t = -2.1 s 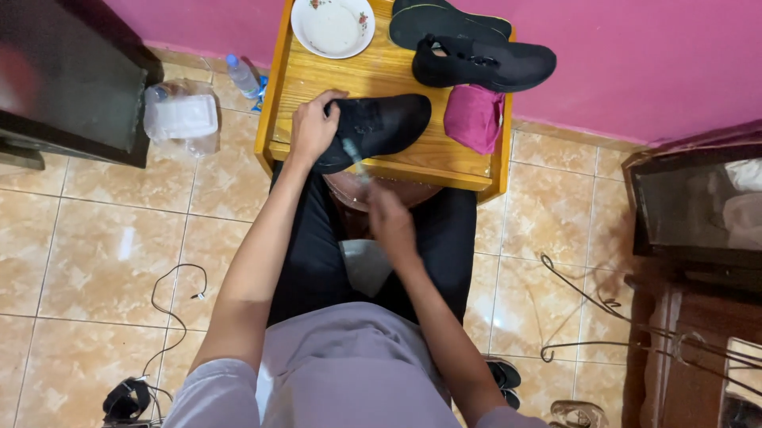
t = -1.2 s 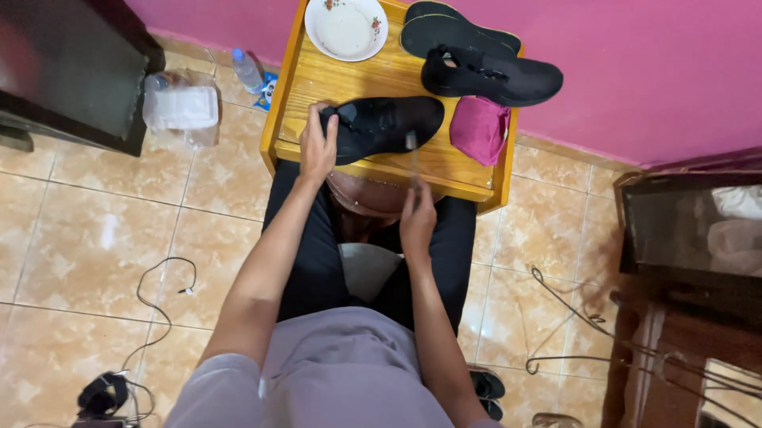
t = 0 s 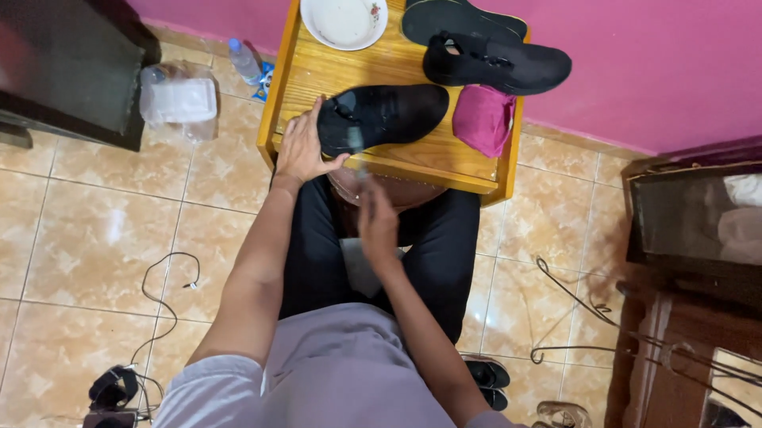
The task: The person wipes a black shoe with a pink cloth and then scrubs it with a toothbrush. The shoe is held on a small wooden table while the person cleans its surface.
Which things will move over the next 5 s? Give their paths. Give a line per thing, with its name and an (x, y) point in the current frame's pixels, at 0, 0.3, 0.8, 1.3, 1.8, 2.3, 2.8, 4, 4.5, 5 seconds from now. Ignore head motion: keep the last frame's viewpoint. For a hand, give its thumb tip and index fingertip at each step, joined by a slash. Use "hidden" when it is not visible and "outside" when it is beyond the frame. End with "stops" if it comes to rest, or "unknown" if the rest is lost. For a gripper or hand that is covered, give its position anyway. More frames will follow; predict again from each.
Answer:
toothbrush: (362, 170) (415, 161) (362, 168) (390, 161) (342, 165) (354, 171) (396, 165) (393, 154) (464, 153) (444, 154)
right hand: (365, 193)/(365, 176) (411, 181)/(416, 165) (365, 194)/(364, 175) (392, 183)/(395, 166) (344, 191)/(345, 176) (361, 196)/(361, 180) (395, 190)/(399, 172) (396, 173)/(392, 163) (461, 171)/(465, 156) (444, 176)/(446, 157)

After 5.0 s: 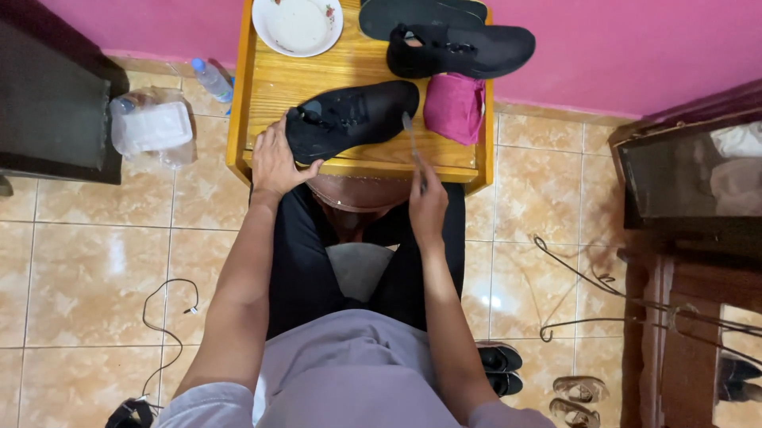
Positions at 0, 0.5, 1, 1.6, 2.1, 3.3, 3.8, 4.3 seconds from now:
toothbrush: (414, 150) (361, 164) (350, 165) (354, 168) (313, 179) (327, 40) (331, 38) (324, 27)
right hand: (416, 172)/(416, 153) (369, 187)/(363, 167) (358, 190)/(354, 170) (358, 194)/(358, 174) (324, 200)/(317, 178) (335, 47)/(337, 44) (337, 41)/(339, 44) (334, 41)/(334, 39)

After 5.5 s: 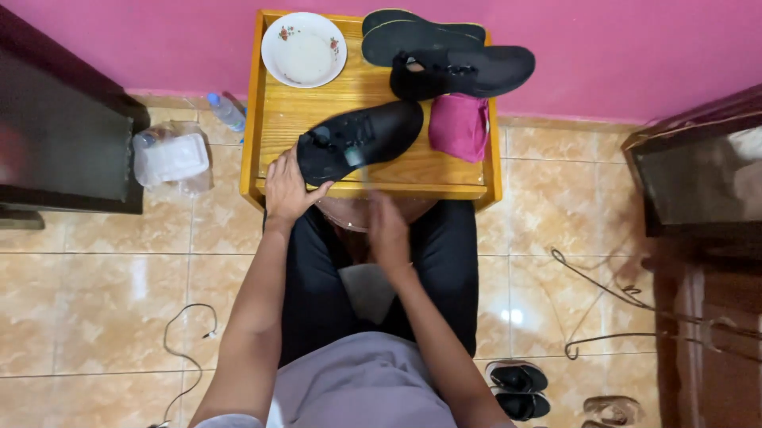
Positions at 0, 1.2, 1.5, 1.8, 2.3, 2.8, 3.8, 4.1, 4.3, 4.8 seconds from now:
toothbrush: (366, 183) (375, 189) (339, 194) (326, 188) (325, 185) (325, 191) (321, 175) (334, 179) (342, 190) (385, 181)
right hand: (372, 205)/(367, 192) (373, 213)/(375, 198) (340, 217)/(341, 204) (330, 211)/(330, 202) (332, 207)/(329, 195) (332, 217)/(328, 199) (338, 201)/(330, 186) (355, 202)/(339, 188) (358, 211)/(346, 199) (387, 205)/(386, 190)

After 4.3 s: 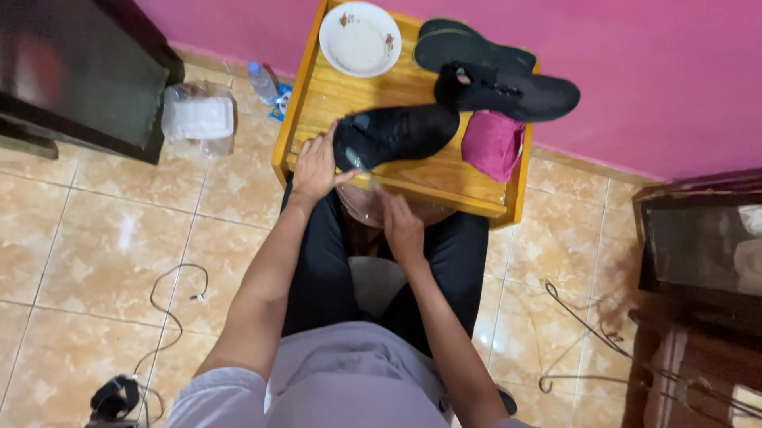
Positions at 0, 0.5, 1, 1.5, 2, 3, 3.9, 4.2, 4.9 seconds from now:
toothbrush: (371, 178) (414, 178) (379, 185) (440, 171) (458, 161) (454, 166) (413, 180) (410, 177) (376, 188)
right hand: (383, 202)/(373, 188) (411, 202)/(413, 187) (383, 207)/(377, 199) (440, 191)/(442, 178) (455, 182)/(457, 168) (454, 185)/(456, 171) (410, 201)/(412, 182) (412, 201)/(413, 183) (374, 209)/(376, 195)

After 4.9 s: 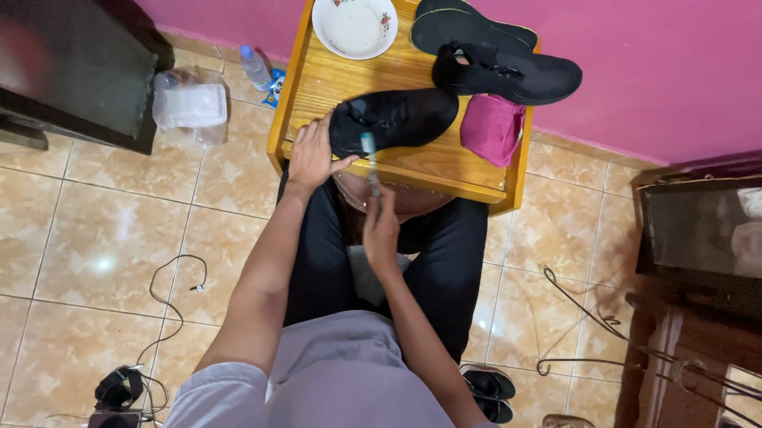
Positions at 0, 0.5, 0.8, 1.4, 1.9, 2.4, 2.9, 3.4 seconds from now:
toothbrush: (374, 174) (373, 175) (392, 173) (467, 142) (448, 145) (452, 123) (386, 38) (379, 30)
right hand: (373, 196)/(375, 181) (370, 199)/(373, 186) (392, 194)/(393, 180) (468, 166)/(466, 148) (448, 163)/(451, 153) (450, 149)/(460, 131) (401, 50)/(401, 47) (393, 44)/(395, 41)

